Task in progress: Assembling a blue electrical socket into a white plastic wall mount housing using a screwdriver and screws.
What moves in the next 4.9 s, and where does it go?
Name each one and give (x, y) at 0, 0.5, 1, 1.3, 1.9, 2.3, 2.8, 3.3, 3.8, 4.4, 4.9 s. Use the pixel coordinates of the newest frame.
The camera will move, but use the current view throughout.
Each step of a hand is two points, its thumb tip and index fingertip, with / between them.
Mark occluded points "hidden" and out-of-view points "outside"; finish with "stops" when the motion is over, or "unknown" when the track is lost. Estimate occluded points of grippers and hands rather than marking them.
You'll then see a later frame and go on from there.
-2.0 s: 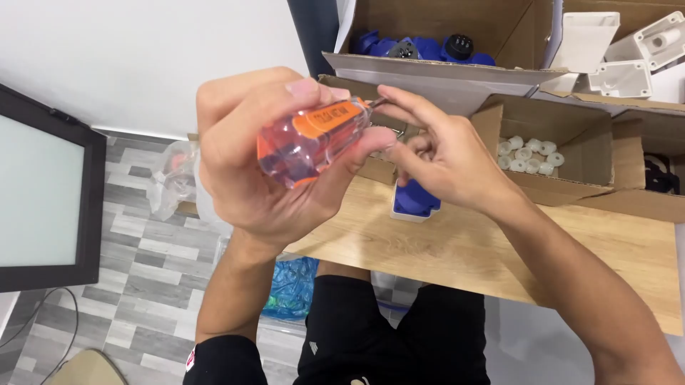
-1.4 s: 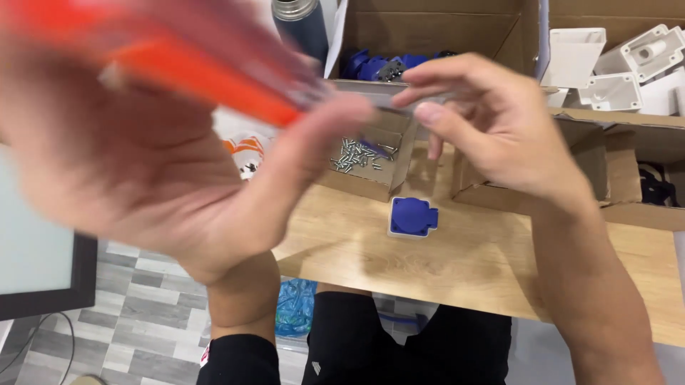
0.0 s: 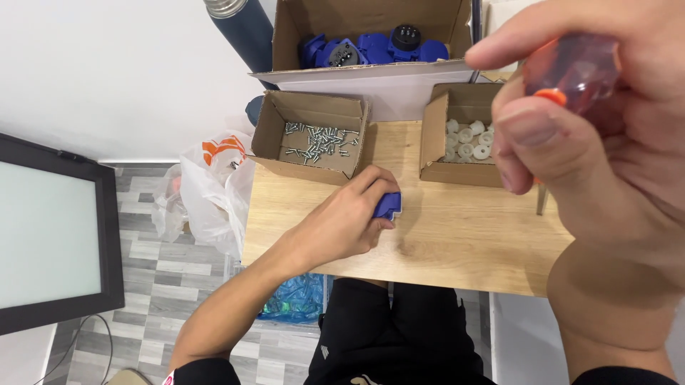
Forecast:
orange-handled screwdriver: (565, 86) (555, 90) (612, 110) (627, 95) (547, 109) (536, 110) (561, 128) outside outside outside outside
blue socket with hinged lid: (386, 204) (384, 202) (380, 123) (449, 56) (430, 25) (423, 4) outside outside (266, 10) (278, 85) (271, 82)
black rubber gasket: hidden hidden hidden hidden (448, 42) (443, 30) (437, 89) (538, 56) (580, 39) (617, 59) outside
left hand: (392, 225)/(392, 194) (397, 224)/(391, 194) (356, 110)/(398, 71) (416, 17)/outside (396, 5)/outside outside outside outside outside (225, 6)/(334, 47) (195, 16)/(284, 19)
right hand: (543, 90)/(528, 54) (500, 117)/(508, 80) (467, 117)/(499, 78) (515, 43)/outside (495, 34)/(493, 32) (499, 34)/(487, 40) (528, 74)/(501, 78) (628, 18)/outside outside (648, 3)/outside outside

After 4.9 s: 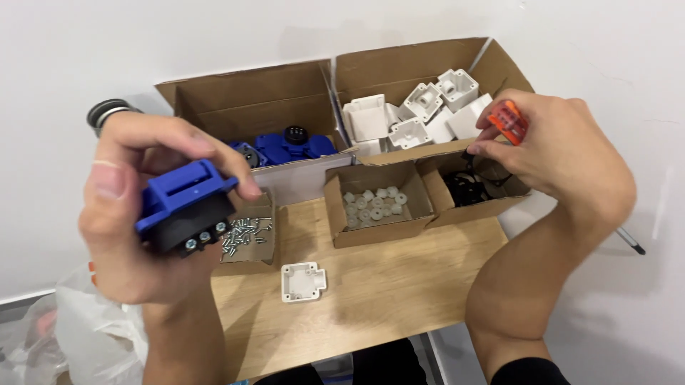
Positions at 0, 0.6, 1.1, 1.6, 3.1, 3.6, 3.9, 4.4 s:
orange-handled screwdriver: (512, 123) (454, 144) (372, 183) (404, 175) (444, 160) (439, 167) (429, 171) (396, 178)
blue socket with hinged lid: (187, 207) (279, 160) (322, 167) (316, 165) (308, 185) (306, 186) (307, 192) (329, 188)
left hand: (114, 175)/(192, 157) (338, 204)/(268, 111) (308, 179)/(326, 130) (339, 185)/(299, 125) (335, 253)/(278, 155) (332, 252)/(277, 152) (345, 247)/(289, 157) (354, 221)/(323, 148)
right hand: (477, 145)/(490, 140) (383, 162)/(392, 128) (295, 212)/(334, 118) (368, 196)/(338, 120) (422, 179)/(349, 151) (415, 187)/(350, 149) (402, 195)/(342, 152) (370, 198)/(332, 143)

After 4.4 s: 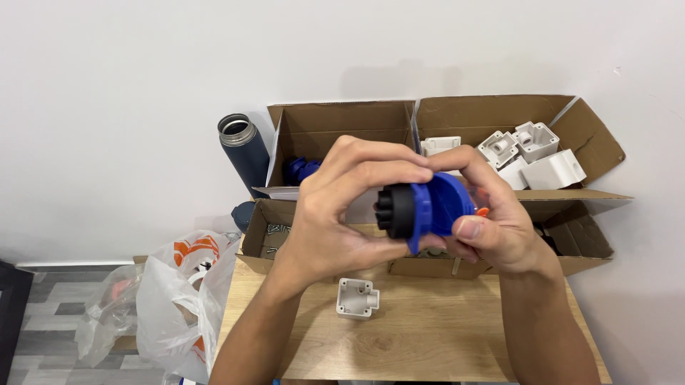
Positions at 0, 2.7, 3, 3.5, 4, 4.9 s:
orange-handled screwdriver: (481, 212) (471, 193) (458, 201) (447, 203) (445, 207) (436, 213)
blue socket with hinged lid: (420, 210) (259, 153) (263, 155) (245, 151) (249, 152) (253, 154)
left hand: (441, 241)/(427, 174) (286, 178)/(257, 149) (284, 173)/(265, 158) (268, 169)/(247, 153) (269, 170)/(248, 155) (275, 173)/(254, 156)
right hand: (457, 225)/(422, 174) (509, 210)/(502, 180) (501, 202)/(465, 190) (475, 232)/(466, 195) (471, 245)/(474, 193) (454, 250)/(452, 211)

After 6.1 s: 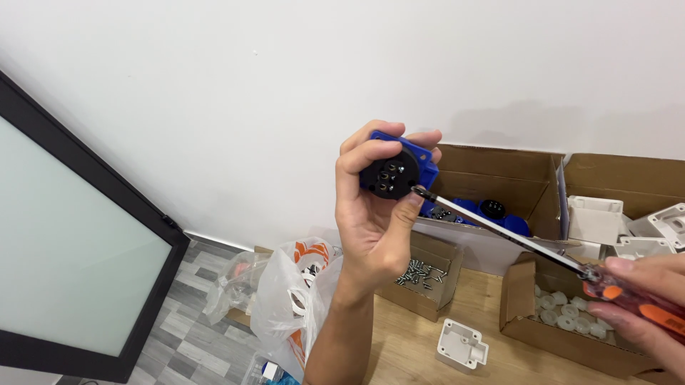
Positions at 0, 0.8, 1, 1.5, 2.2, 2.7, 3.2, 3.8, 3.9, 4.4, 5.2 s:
orange-handled screwdriver: (580, 271) (571, 277) (572, 273) (582, 264) (570, 265) (549, 268) (534, 281) (532, 279) (531, 275) (529, 257) (514, 271)
blue socket with hinged lid: (396, 168) (404, 176) (408, 181) (385, 170) (400, 175) (388, 170) (389, 171) (389, 181) (387, 172) (385, 176) (393, 167)
left hand: (419, 187)/(398, 150) (422, 196)/(412, 168) (423, 199)/(415, 179) (408, 186)/(386, 162) (427, 194)/(400, 171) (416, 185)/(388, 171) (412, 184)/(391, 174) (413, 192)/(389, 185) (412, 184)/(390, 175) (409, 189)/(386, 179) (416, 180)/(398, 169)
right hand: (607, 320)/(612, 256) (603, 318)/(595, 260) (610, 306)/(582, 257) (608, 302)/(597, 249) (597, 303)/(590, 251) (568, 304)/(566, 255) (536, 329)/(541, 267) (565, 274)/(523, 266) (532, 308)/(534, 254) (550, 282)/(533, 239) (526, 294)/(506, 257)

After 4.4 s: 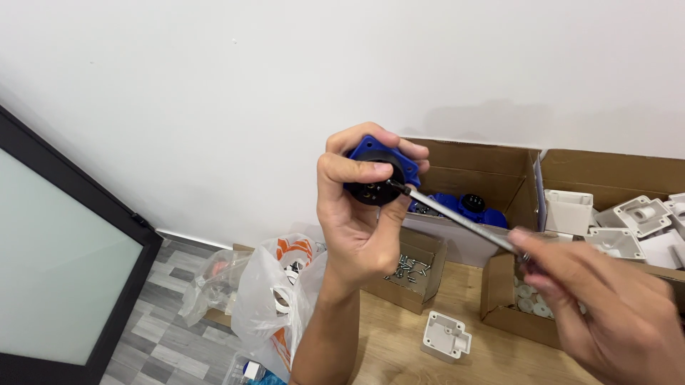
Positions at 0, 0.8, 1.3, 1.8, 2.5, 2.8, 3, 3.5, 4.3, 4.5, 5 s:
orange-handled screwdriver: (516, 251) (500, 265) (577, 255) outside (587, 237) outside outside (674, 265) (671, 263) (573, 235) (550, 241)
blue socket with hinged lid: (380, 172) (386, 163) (379, 153) (469, 180) (534, 236) (589, 265) (594, 268) (601, 278) (587, 259) (531, 224) (446, 198)
left hand: (404, 185)/(383, 176) (409, 176)/(392, 165) (415, 170)/(369, 135) (461, 198)/(484, 153) (542, 238)/(564, 228) (550, 287)/(498, 262) (533, 274)/(506, 282) (572, 315)/(593, 353) (556, 268)/(582, 270) (495, 226)/(550, 216) (449, 202)/(460, 171)
right hand: (536, 276)/(520, 234) (511, 288)/(492, 252) (589, 295)/(580, 247) outside (526, 266)/(552, 215) (607, 307)/(596, 230) (608, 311)/(603, 234) (621, 316)/(593, 248) (591, 297)/(591, 226) (537, 261)/(544, 199) (518, 262)/(519, 232)

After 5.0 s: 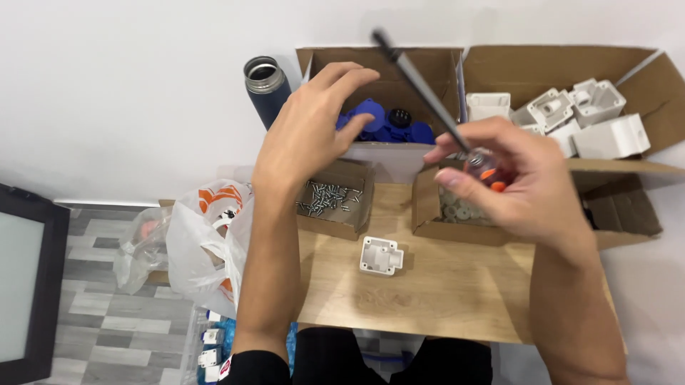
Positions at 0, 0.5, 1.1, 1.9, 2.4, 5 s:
orange-handled screwdriver: (469, 153) (674, 138) (434, 280) (400, 284) (407, 315) hidden
white plastic wall mount housing: (380, 257) (371, 278) (361, 298) (341, 372) (403, 381) hidden
left hand: (368, 120)/(375, 79) (405, 298)/(422, 257) (376, 313)/(376, 277) outside/(334, 343) outside/(370, 354) (261, 342)/(260, 343)
right hand: (440, 179)/(440, 146) (613, 144)/(584, 117) (441, 287)/(437, 270) (417, 291)/(415, 275) outside/(394, 360) unknown

